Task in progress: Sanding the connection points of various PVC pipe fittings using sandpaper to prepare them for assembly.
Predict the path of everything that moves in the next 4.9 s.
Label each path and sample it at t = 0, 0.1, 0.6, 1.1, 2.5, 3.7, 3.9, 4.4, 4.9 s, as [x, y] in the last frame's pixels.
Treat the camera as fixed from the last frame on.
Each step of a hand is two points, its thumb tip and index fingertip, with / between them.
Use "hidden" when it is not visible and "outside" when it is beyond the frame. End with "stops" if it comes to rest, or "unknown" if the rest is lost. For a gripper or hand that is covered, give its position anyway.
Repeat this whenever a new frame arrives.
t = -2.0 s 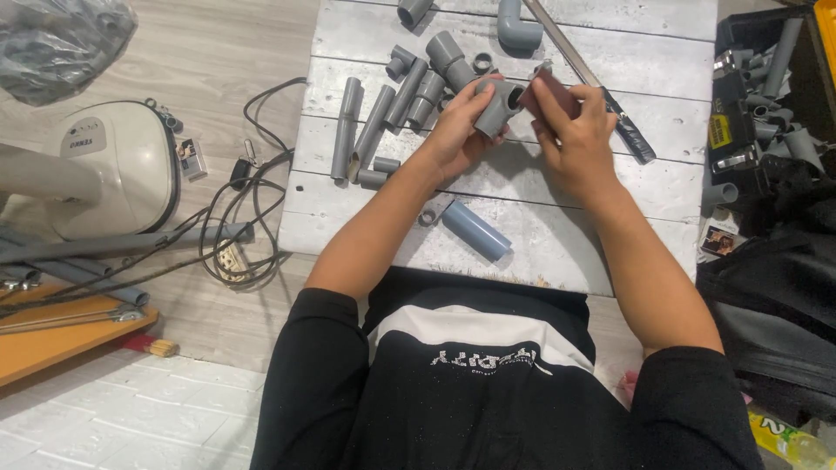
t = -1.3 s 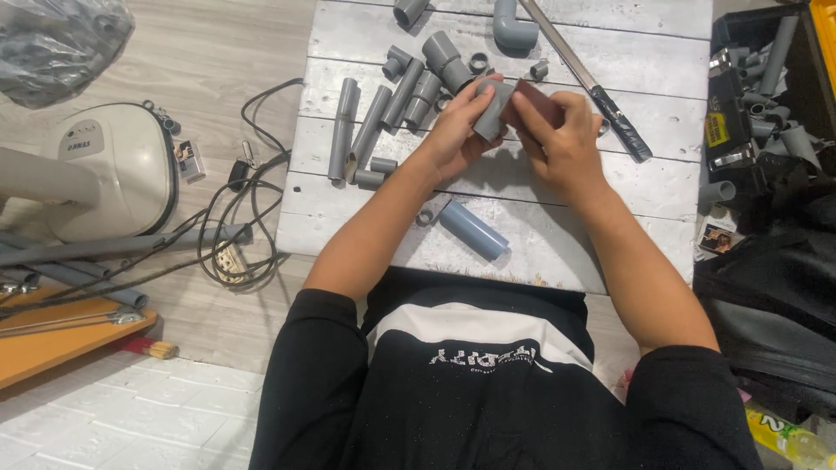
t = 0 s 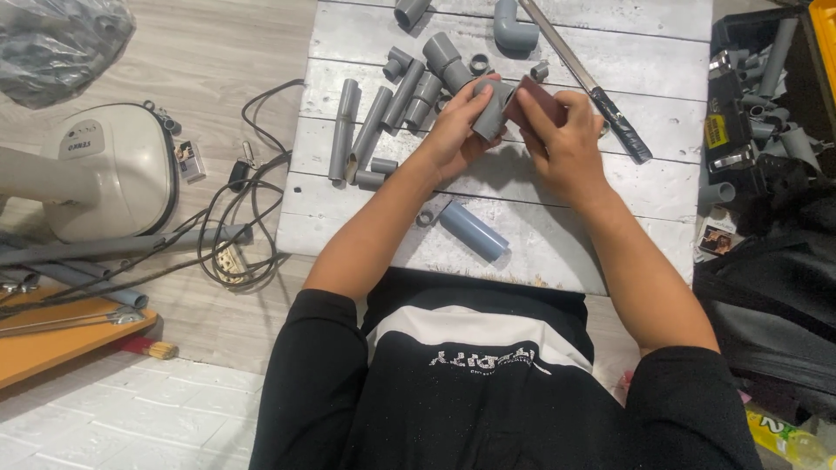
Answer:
folded reddish-brown sandpaper: [536, 103] [543, 98] [560, 91] [560, 91] [538, 107] [554, 96] [534, 107] [539, 104] [553, 95]
right hand: [523, 132]/[519, 94] [529, 120]/[526, 82] [548, 117]/[546, 77] [547, 116]/[547, 78] [521, 133]/[521, 97] [535, 121]/[542, 82] [520, 135]/[520, 96] [525, 130]/[527, 89] [539, 118]/[546, 78]

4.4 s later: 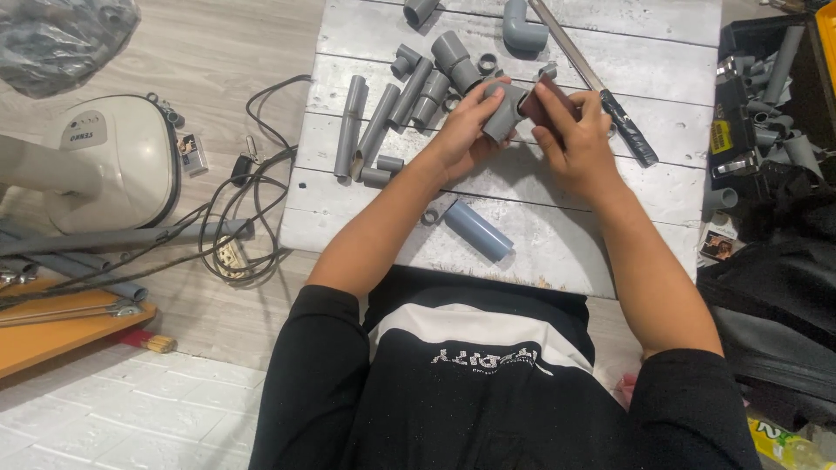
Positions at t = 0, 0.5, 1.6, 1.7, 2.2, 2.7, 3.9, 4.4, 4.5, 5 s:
folded reddish-brown sandpaper: [549, 104] [562, 95] [556, 105] [550, 110] [544, 110] [543, 125] [539, 135] [540, 135] [539, 135] [543, 128]
left hand: [498, 94]/[510, 78] [494, 92]/[507, 76] [496, 91]/[508, 74] [498, 93]/[509, 74] [500, 94]/[514, 76] [507, 101]/[523, 72] [517, 109]/[538, 95] [517, 107]/[537, 96] [518, 107]/[536, 95] [512, 105]/[532, 90]
right hand: [533, 130]/[537, 89] [548, 119]/[555, 78] [541, 129]/[553, 82] [537, 133]/[543, 89] [539, 131]/[537, 97] [533, 140]/[546, 107] [533, 148]/[533, 116] [532, 144]/[542, 100] [531, 144]/[544, 99] [534, 140]/[545, 106]

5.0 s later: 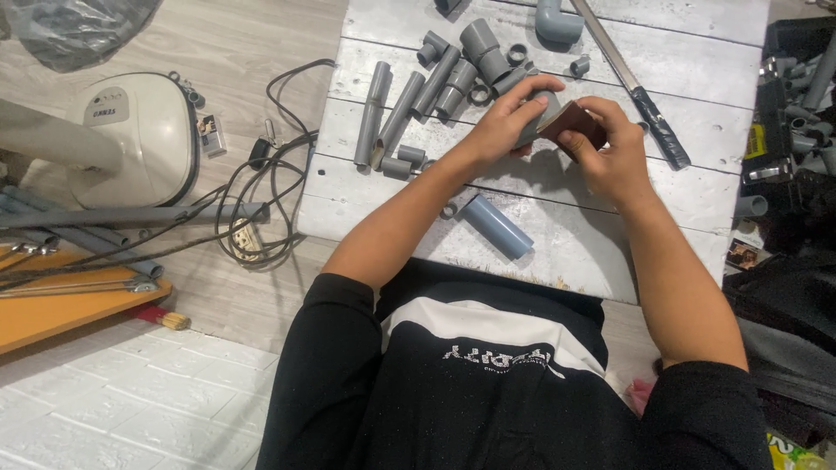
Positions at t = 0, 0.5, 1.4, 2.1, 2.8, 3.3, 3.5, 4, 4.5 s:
folded reddish-brown sandpaper: [572, 127] [578, 122] [598, 112] [600, 110] [583, 114] [613, 105] [587, 115] [622, 101] [582, 120]
left hand: [542, 102]/[563, 87] [541, 98]/[559, 81] [533, 91]/[547, 79] [534, 91]/[547, 78] [539, 93]/[553, 80] [539, 91]/[553, 80] [548, 93]/[560, 85] [542, 95]/[553, 86] [539, 90]/[551, 78]
right hand: [562, 140]/[575, 105] [573, 133]/[583, 104] [591, 120]/[611, 90] [596, 117]/[613, 88] [574, 124]/[594, 90] [607, 106]/[627, 78] [573, 128]/[596, 93] [615, 103]/[634, 76] [575, 133]/[598, 94]

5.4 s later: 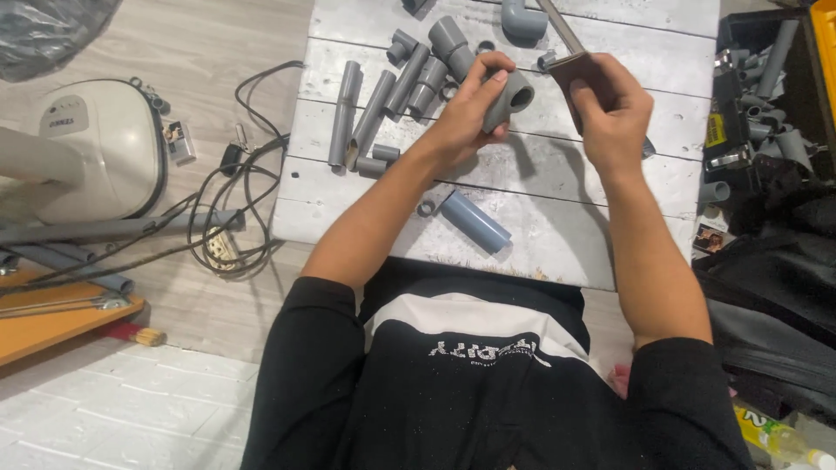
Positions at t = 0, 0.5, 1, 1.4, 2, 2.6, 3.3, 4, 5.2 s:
folded reddish-brown sandpaper: [581, 85] [554, 103] [558, 95] [550, 100] [567, 106] [586, 89] [586, 93] [597, 83] [577, 100]
right hand: [578, 88]/[583, 58] [550, 119]/[551, 78] [554, 106]/[558, 70] [554, 101]/[560, 74] [559, 117]/[581, 74] [582, 94]/[601, 61] [573, 105]/[589, 70] [592, 90]/[613, 53] [570, 103]/[590, 83]

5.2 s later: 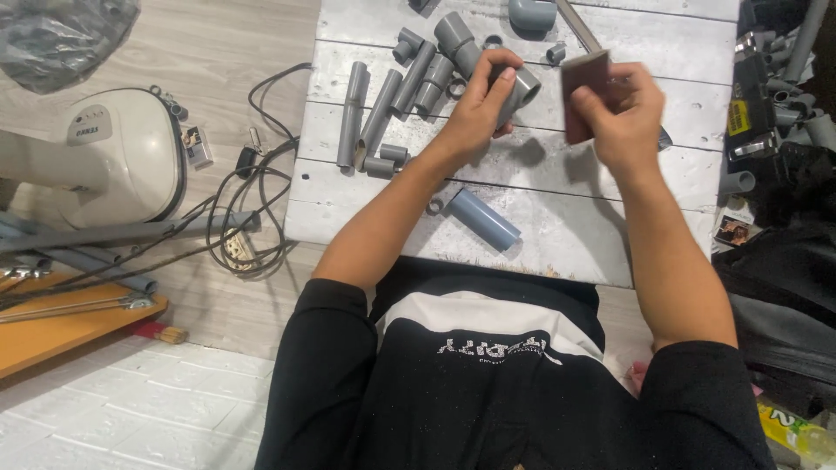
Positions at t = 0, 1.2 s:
folded reddish-brown sandpaper: [585, 94] [551, 118]
right hand: [578, 97]/[598, 76] [548, 123]/[570, 115]

